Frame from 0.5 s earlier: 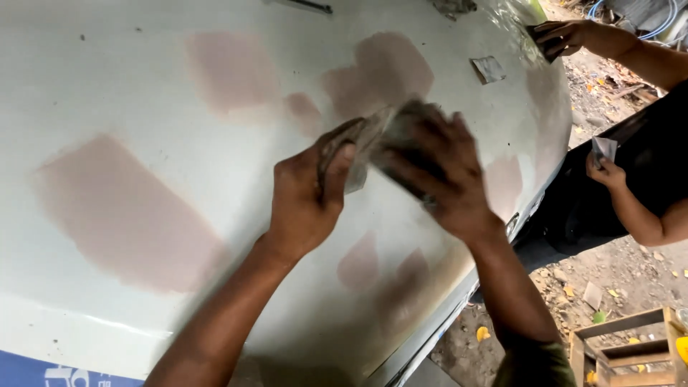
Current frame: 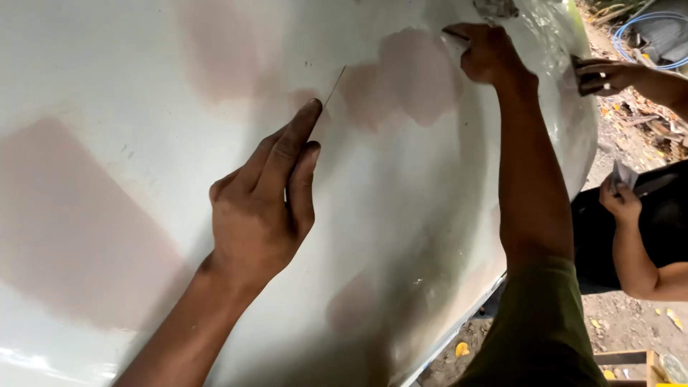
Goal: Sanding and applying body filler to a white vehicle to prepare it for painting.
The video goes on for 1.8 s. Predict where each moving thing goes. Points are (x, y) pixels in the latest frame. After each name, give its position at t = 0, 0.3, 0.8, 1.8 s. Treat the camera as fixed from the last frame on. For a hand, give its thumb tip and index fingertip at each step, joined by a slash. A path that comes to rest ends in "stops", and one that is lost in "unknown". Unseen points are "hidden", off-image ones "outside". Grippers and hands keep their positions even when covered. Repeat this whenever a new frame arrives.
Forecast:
dark-handled filler spreader: (456, 38) (412, 32) (445, 33) (429, 79)
left hand: (308, 145)/(306, 109) (317, 142)/(312, 105) (317, 144)/(308, 106) (323, 140)/(314, 98)
right hand: (469, 57)/(441, 32) (435, 52)/(408, 31) (461, 38)/(442, 22) (451, 86)/(416, 68)

